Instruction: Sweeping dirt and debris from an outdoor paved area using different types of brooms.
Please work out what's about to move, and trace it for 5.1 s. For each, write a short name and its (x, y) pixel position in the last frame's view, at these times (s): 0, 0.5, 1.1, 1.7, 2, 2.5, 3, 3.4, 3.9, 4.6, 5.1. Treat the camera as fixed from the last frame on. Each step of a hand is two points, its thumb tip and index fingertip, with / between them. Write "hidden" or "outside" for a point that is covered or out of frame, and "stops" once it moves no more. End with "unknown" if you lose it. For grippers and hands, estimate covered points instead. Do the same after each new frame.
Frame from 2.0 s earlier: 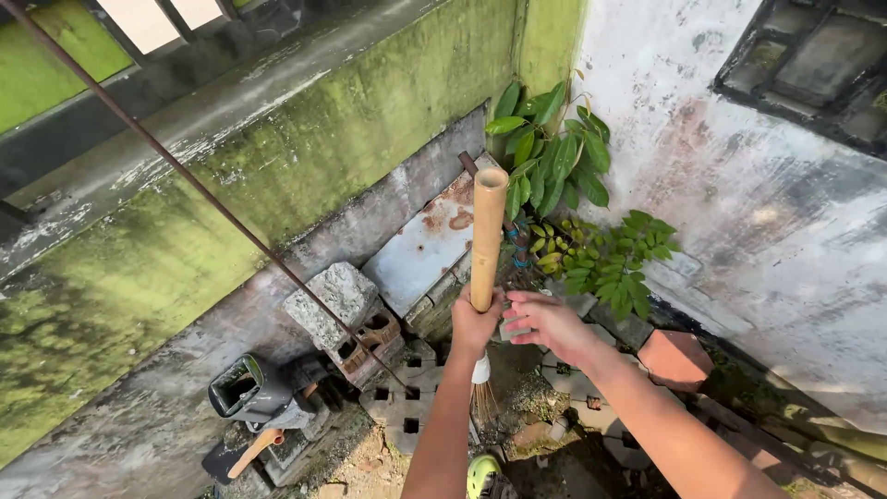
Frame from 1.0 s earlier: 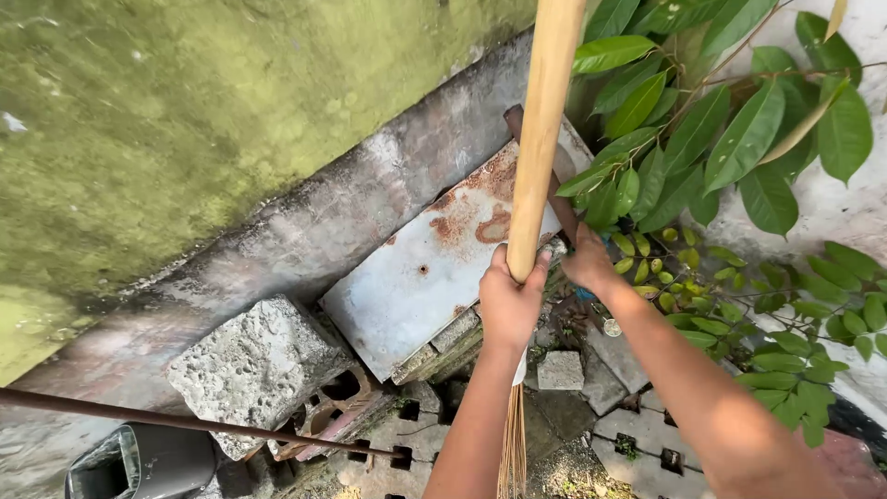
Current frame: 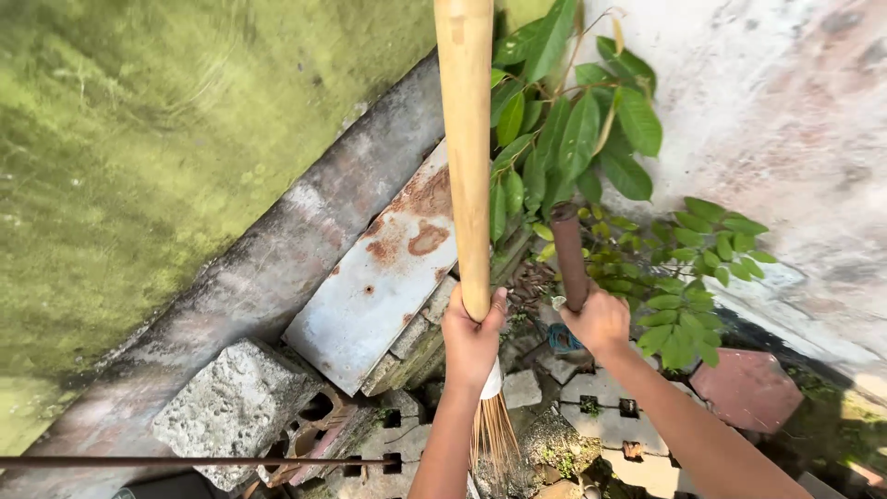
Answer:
bamboo-handled stick broom: (475, 298) (746, 329) (796, 329) (766, 403) outside hidden outside outside outside outside outside
brown-handled rake with blue binding: (575, 288) (792, 370) (808, 330) (795, 320) stops
left hand: (503, 291)/(491, 293) (775, 340)/(743, 333) (832, 340)/(789, 332) (719, 401)/(682, 386) outside outside outside outside outside outside outside
right hand: (562, 311)/(581, 299) (764, 373)/(785, 377) (796, 324)/(814, 338) outside unknown

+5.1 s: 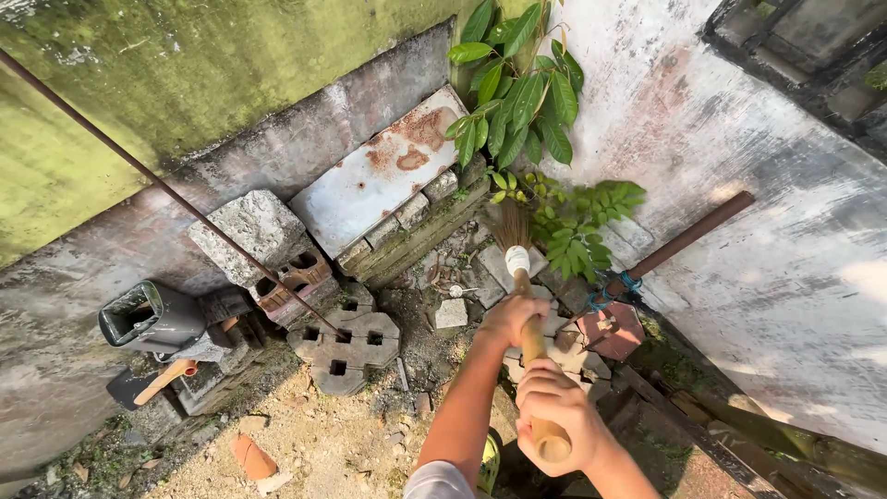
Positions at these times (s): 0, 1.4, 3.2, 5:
bamboo-handled stick broom: (531, 333) (571, 461) (556, 460) (616, 447)
left hand: (546, 342)/(546, 326) (581, 454)/(574, 445) (574, 429)/(564, 414) (608, 458)/(597, 447)
right hand: (532, 433)/(545, 426) outside outside (650, 404)/(635, 409)

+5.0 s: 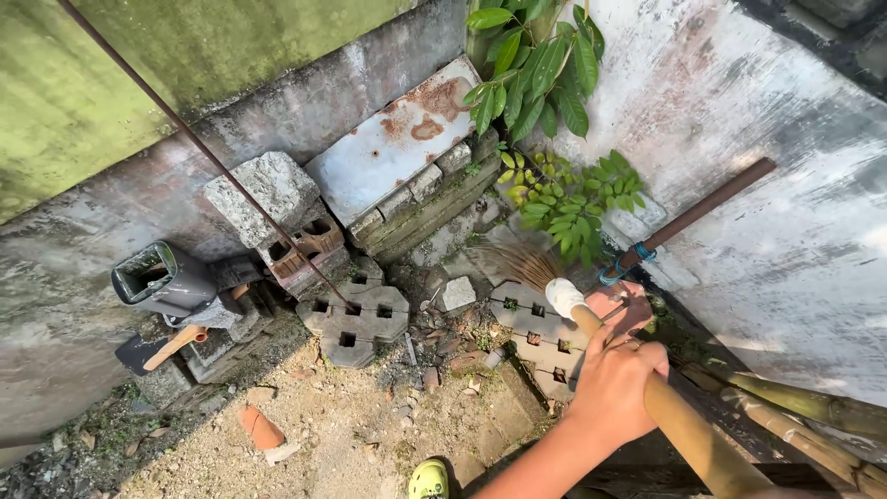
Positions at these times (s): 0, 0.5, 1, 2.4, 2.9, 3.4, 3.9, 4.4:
bamboo-handled stick broom: (651, 392) (725, 475) outside outside outside outside outside outside
left hand: (659, 387)/(648, 377) (726, 464)/(706, 445) outside outside outside outside outside outside
right hand: (676, 359)/(661, 363) outside outside outside outside outside outside outside

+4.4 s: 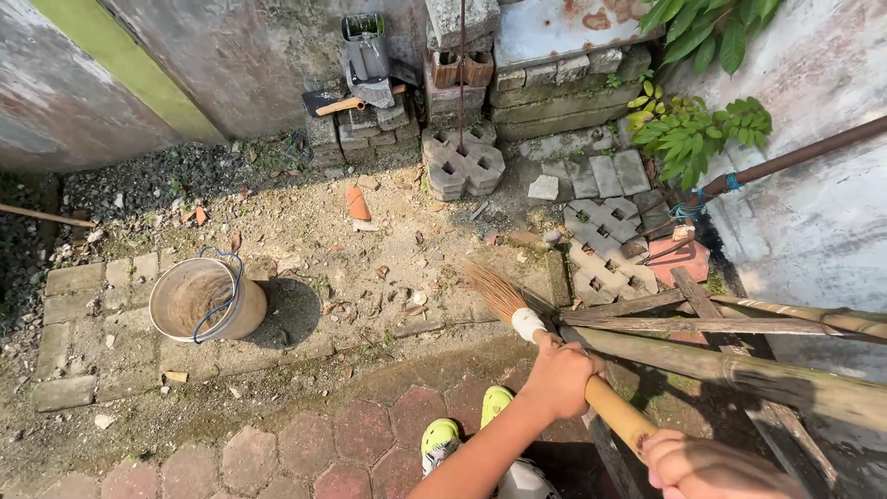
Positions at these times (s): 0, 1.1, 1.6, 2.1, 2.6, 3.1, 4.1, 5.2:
bamboo-handled stick broom: (593, 388) (569, 409) (628, 387) (644, 393) (650, 379) (704, 208) (682, 93) (684, 142)
left hand: (591, 388)/(602, 380) (563, 403)/(571, 395) (617, 382)/(626, 372) (629, 386)/(635, 379) (618, 371)/(627, 361) (697, 238)/(701, 218) (648, 150)/(665, 134) (657, 184)/(668, 171)
right hand: (667, 471)/(676, 481) (628, 475)/(639, 490) outside outside (784, 480)/(809, 498) (741, 215)/(755, 214) (769, 30)/(782, 33) (746, 91)/(755, 98)

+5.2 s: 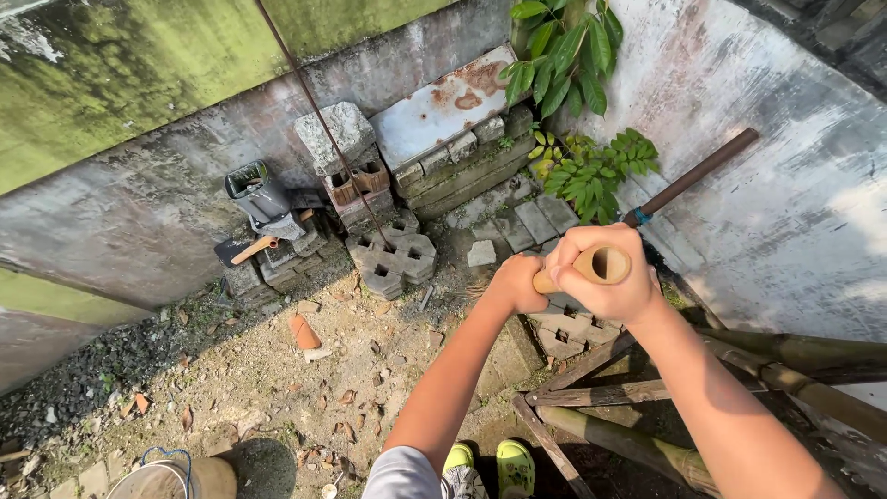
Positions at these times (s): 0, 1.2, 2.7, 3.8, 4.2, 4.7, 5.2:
bamboo-handled stick broom: (543, 281) (552, 395) outside (512, 354) (582, 419) (564, 457) outside
left hand: (547, 299)/(554, 280) (569, 388)/(558, 375) outside (528, 352)/(526, 330) (608, 425)/(582, 403) (576, 458)/(559, 429) (488, 484)/(469, 460)
right hand: (558, 269)/(568, 276) (598, 478)/(616, 475) outside (523, 420)/(525, 415) outside outside outside

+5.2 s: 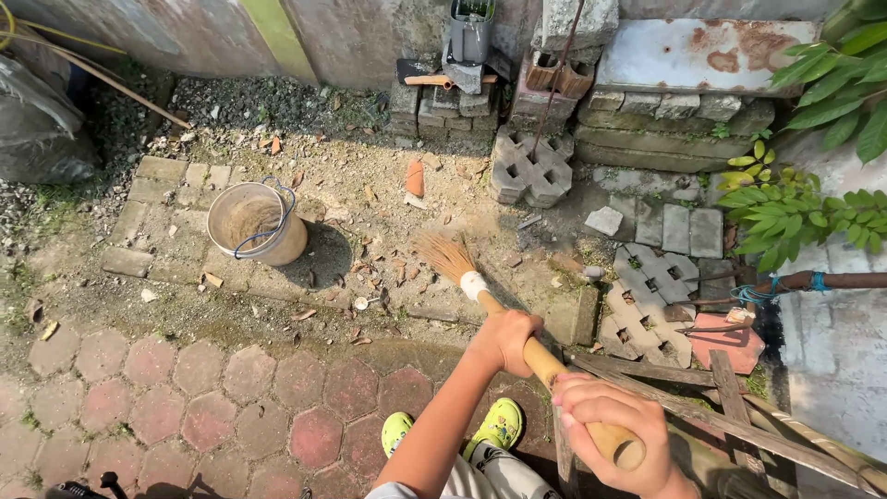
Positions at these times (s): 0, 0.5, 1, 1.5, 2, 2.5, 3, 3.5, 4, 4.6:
bamboo-handled stick broom: (532, 351) (415, 368) (409, 425) (411, 483) outside outside outside (459, 439) (484, 421) (537, 443)
left hand: (535, 365)/(531, 338) (443, 376)/(440, 351) (414, 438)/(415, 415) (431, 476)/(421, 459) outside/(437, 493) (413, 497)/(405, 469) (342, 490)/(331, 473) (484, 442)/(484, 416) (492, 433)/(479, 410) (530, 471)/(536, 447)
right hand: (568, 417)/(578, 419) (406, 447)/(410, 450) outside outside outside outside outside outside outside outside

